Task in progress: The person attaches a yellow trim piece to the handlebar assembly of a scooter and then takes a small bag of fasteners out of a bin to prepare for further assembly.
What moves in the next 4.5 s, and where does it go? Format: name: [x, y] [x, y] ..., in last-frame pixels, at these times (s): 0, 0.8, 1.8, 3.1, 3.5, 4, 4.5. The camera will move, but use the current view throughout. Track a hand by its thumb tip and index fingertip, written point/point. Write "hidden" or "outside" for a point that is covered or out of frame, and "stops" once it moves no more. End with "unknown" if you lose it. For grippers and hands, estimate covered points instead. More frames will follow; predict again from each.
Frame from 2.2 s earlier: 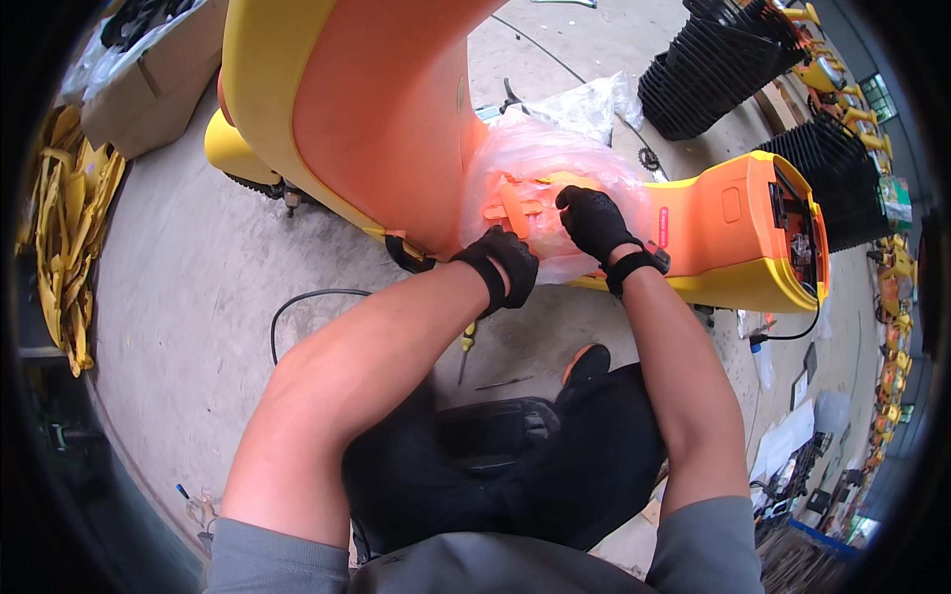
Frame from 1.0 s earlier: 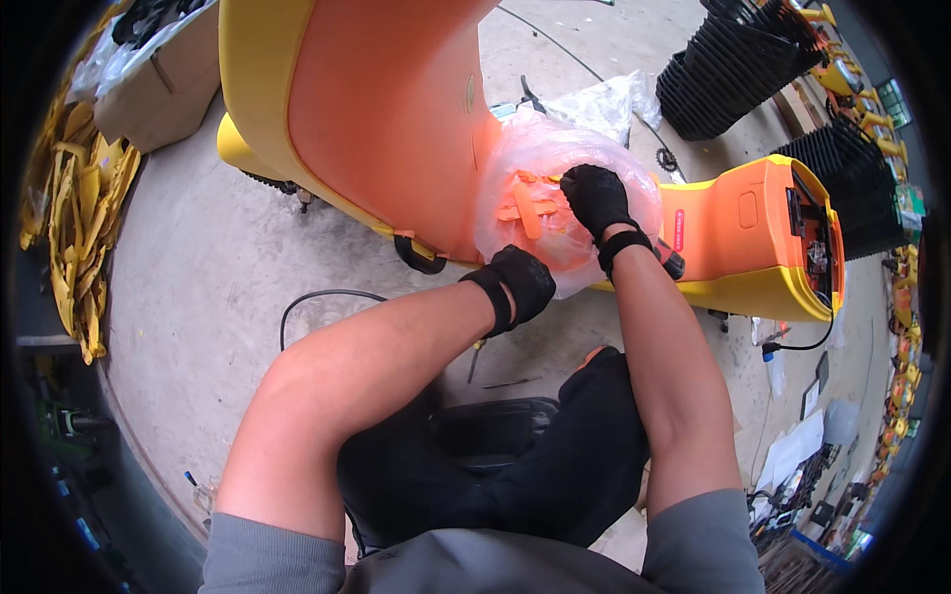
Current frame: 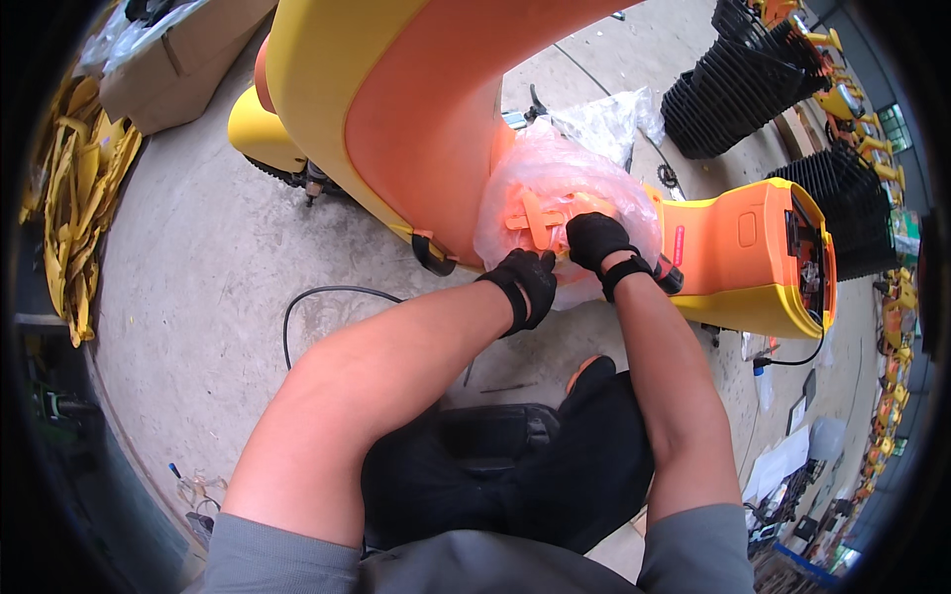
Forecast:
clear plastic bag of orange parts: [562, 211] [575, 218] [571, 220] [574, 285] [540, 382] [532, 349] [532, 349]
small yellow trim piece: [556, 251] [573, 224] [565, 201] [570, 145] [587, 237] [565, 234] [557, 233]
left hand: [530, 297]/[538, 280] [557, 230]/[558, 223] [557, 213]/[564, 194] [577, 160]/[564, 139] [579, 252]/[582, 230] [556, 245]/[563, 224] [532, 236]/[540, 230]
right hand: [577, 239]/[578, 238] [589, 224]/[590, 221] [631, 206]/[631, 191] [646, 329]/[645, 320] [600, 374]/[595, 359] [630, 306]/[623, 295] [635, 306]/[630, 299]

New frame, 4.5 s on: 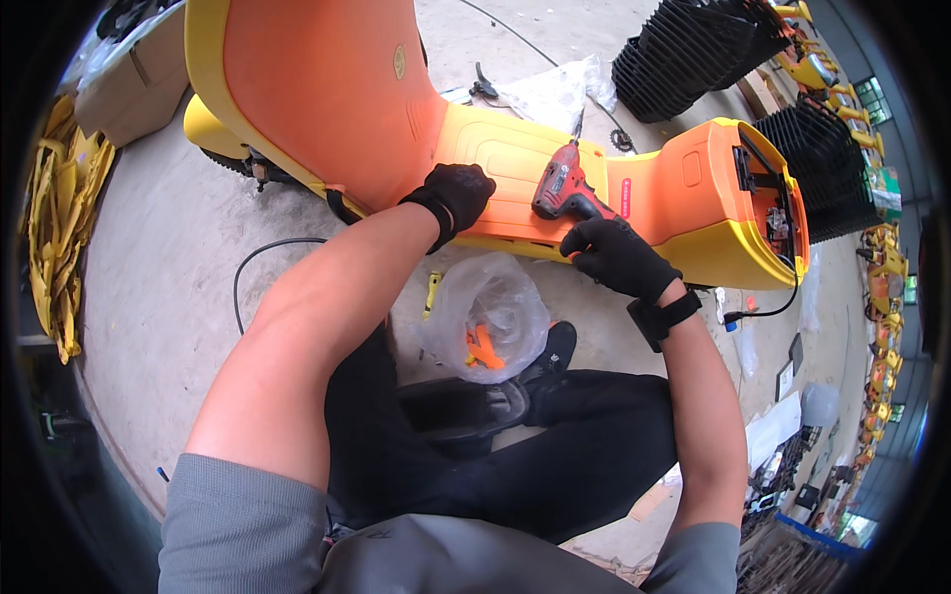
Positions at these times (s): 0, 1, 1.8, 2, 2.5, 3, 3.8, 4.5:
right hand: [578, 259]/[572, 252] [619, 225]/[609, 209] [624, 224]/[619, 209] [624, 222]/[620, 209] [628, 218]/[623, 206] [629, 215]/[625, 205] stops

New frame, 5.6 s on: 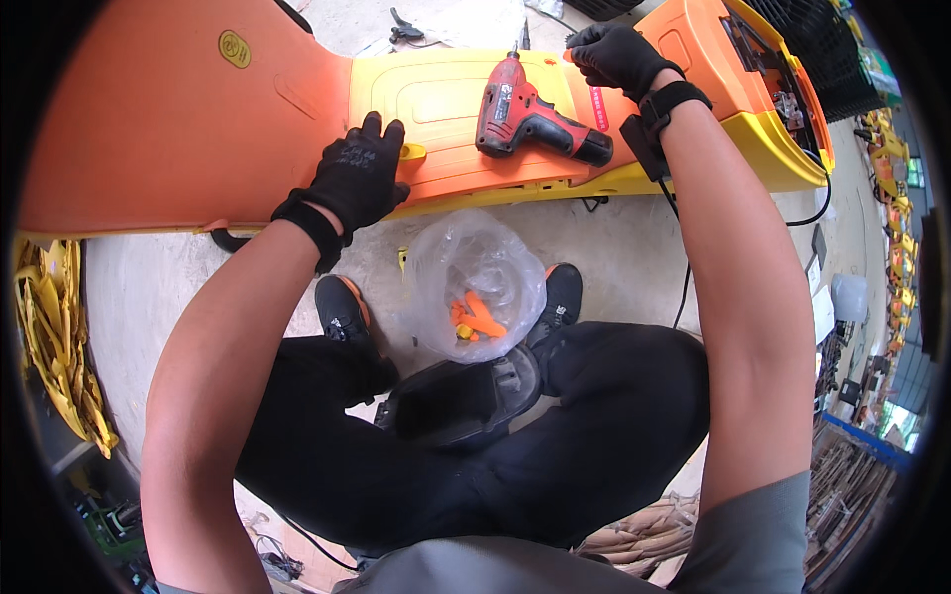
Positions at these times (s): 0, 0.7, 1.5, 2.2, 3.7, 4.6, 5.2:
small orange plastic cap: [569, 55] [552, 67] [554, 65] [562, 76] hidden hidden hidden
left hand: [399, 191]/[396, 129] [400, 201]/[391, 145] [401, 198]/[395, 150] [406, 196]/[401, 149] [397, 198]/[394, 147] stops
right hand: [572, 69]/[576, 65] [552, 60]/[552, 61] [559, 55]/[557, 60] [565, 71]/[573, 77] [557, 62]/[566, 65] [557, 63]/[556, 71] [553, 60]/[555, 71]

